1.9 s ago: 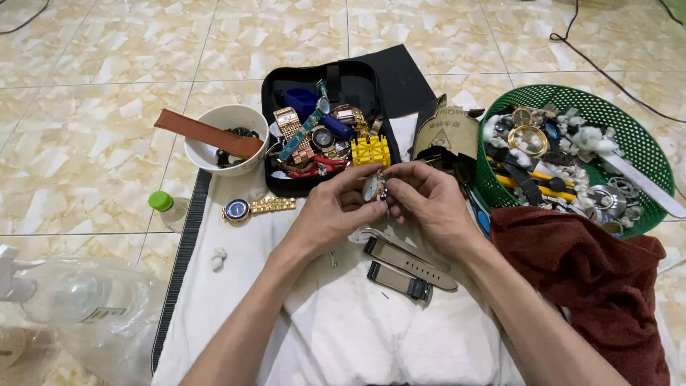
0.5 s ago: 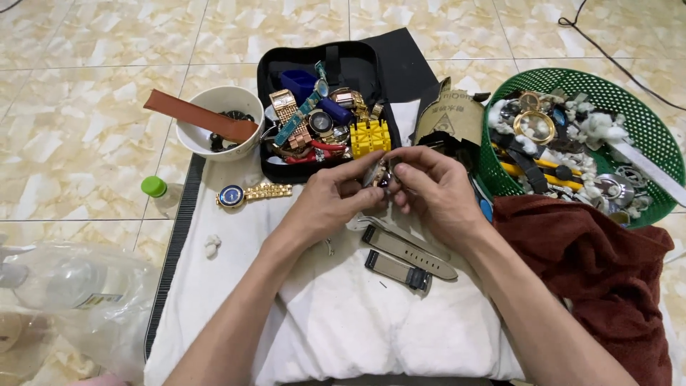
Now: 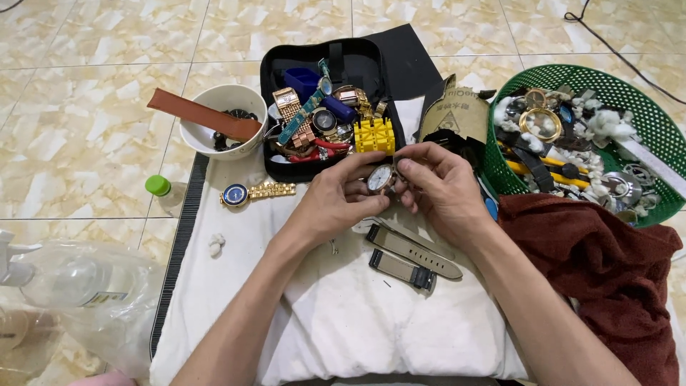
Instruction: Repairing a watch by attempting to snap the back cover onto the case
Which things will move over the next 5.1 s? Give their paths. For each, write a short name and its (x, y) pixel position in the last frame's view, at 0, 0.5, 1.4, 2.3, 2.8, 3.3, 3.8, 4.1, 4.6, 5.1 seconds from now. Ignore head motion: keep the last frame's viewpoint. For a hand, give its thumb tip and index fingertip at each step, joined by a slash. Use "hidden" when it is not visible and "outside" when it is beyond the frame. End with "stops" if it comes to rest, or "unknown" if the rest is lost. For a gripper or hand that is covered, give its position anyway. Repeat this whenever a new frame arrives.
right hand: (402, 164)/(396, 154) (398, 169)/(399, 162) (393, 172)/(397, 166) (394, 166)/(395, 163) (393, 166)/(394, 163) (391, 166)/(392, 163) (391, 165)/(391, 162) (389, 167)/(391, 164) (391, 164)/(391, 160) (386, 173)/(387, 165)

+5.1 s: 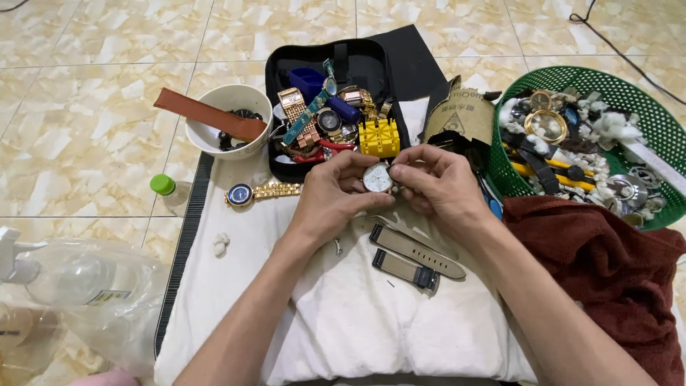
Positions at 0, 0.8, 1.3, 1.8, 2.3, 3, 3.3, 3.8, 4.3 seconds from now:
small thin dark piece: (390, 165) (390, 164) (389, 172) (398, 162) (396, 164) (400, 159) (395, 164) (412, 155) (400, 162)
left hand: (395, 205)/(379, 160) (395, 205)/(381, 161) (397, 210)/(384, 161) (403, 208)/(387, 152) (400, 207)/(386, 158) (392, 189)/(394, 168) (390, 191)/(393, 166) (390, 198)/(390, 161) (399, 206)/(386, 162)
right hand: (391, 175)/(392, 166) (392, 168)/(393, 161) (390, 179)/(393, 170) (401, 168)/(404, 156) (397, 170)/(398, 160) (405, 162)/(402, 155) (397, 169)/(397, 160) (414, 154)/(414, 149) (403, 163)/(404, 156)

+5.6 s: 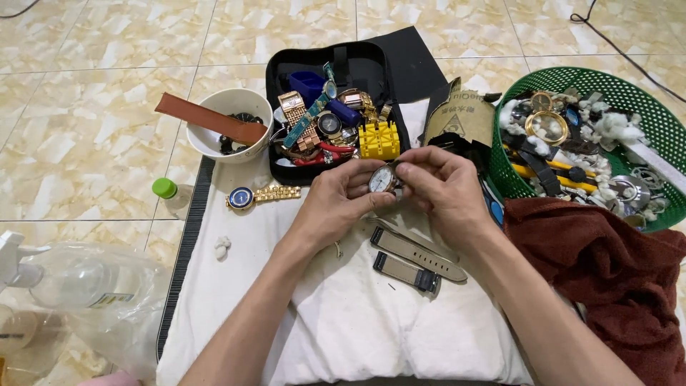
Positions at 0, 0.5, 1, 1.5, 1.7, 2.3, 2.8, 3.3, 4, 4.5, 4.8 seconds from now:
right hand: (398, 171)/(399, 161) (406, 161)/(403, 152) (405, 159)/(404, 150) (409, 158)/(406, 150) (405, 159)/(404, 150) (406, 164)/(403, 155) (400, 163)/(399, 154) stops

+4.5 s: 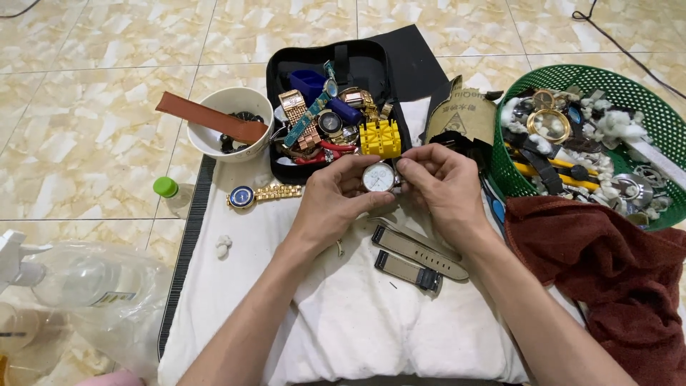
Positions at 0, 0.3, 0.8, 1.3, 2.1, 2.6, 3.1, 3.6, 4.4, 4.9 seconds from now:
small thin dark piece: (396, 162) (395, 160) (392, 164) (393, 164) (400, 159) (394, 166) (395, 168) (392, 166) (392, 162) (411, 158)
right hand: (401, 165)/(400, 160) (400, 164)/(399, 158) (398, 166)/(397, 161) (399, 167)/(398, 160) (404, 162)/(403, 156) (400, 168)/(399, 163) (402, 169)/(402, 164) (397, 169)/(396, 164) (400, 163)/(397, 158) (416, 152)/(412, 149)

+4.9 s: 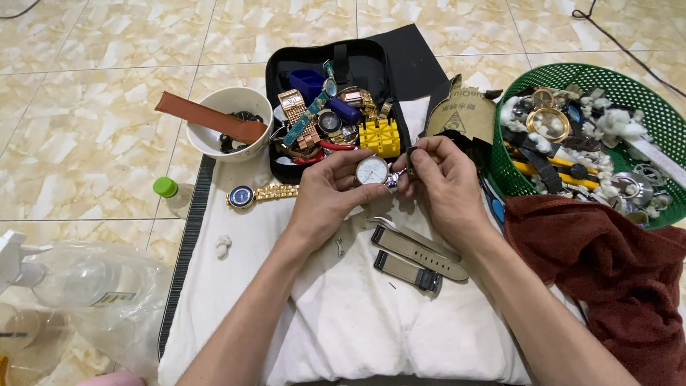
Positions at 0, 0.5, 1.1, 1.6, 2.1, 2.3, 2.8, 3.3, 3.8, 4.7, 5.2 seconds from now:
small thin dark piece: (409, 157) (403, 156) (392, 162) (390, 165) (398, 159) (394, 162) (394, 162) (394, 163) (392, 166) (389, 167) (395, 162)
left hand: (390, 191)/(373, 148) (390, 191)/(374, 150) (393, 195)/(377, 151) (393, 197)/(376, 155) (388, 185)/(373, 142) (392, 182)/(380, 145) (371, 169)/(375, 146) (368, 168)/(372, 144) (373, 174)/(377, 143) (388, 186)/(386, 158) (384, 178)/(387, 165)
right hand: (415, 151)/(411, 148) (403, 158)/(399, 158) (396, 165)/(390, 160) (396, 165)/(392, 160) (404, 160)/(398, 154) (400, 162)/(396, 155) (399, 160)/(394, 156) (398, 166)/(394, 153) (395, 170)/(393, 156) (394, 171)/(393, 162) (399, 164)/(398, 156)

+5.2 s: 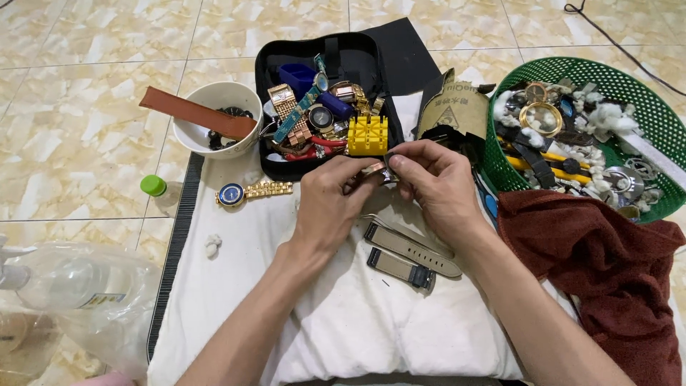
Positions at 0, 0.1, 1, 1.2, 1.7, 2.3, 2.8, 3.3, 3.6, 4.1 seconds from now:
small thin dark piece: (388, 159) (389, 158) (382, 163) (378, 163) (381, 161) (376, 168) (377, 164) (376, 166) (379, 164) (384, 163)
left hand: (377, 174)/(380, 162) (377, 175)/(382, 164) (372, 187)/(377, 172) (372, 185)/(377, 170) (373, 188)/(378, 171) (375, 187)/(378, 172) (376, 186)/(379, 172) (375, 186)/(378, 170) (377, 187)/(379, 170) (381, 189)/(379, 169)
right hand: (392, 160)/(391, 152) (392, 160)/(391, 152) (391, 166)/(386, 157) (386, 167)/(381, 159) (389, 164)/(385, 155) (384, 171)/(381, 162) (385, 169)/(383, 160) (383, 169)/(382, 161) (386, 166)/(387, 159) (391, 163)/(391, 160)

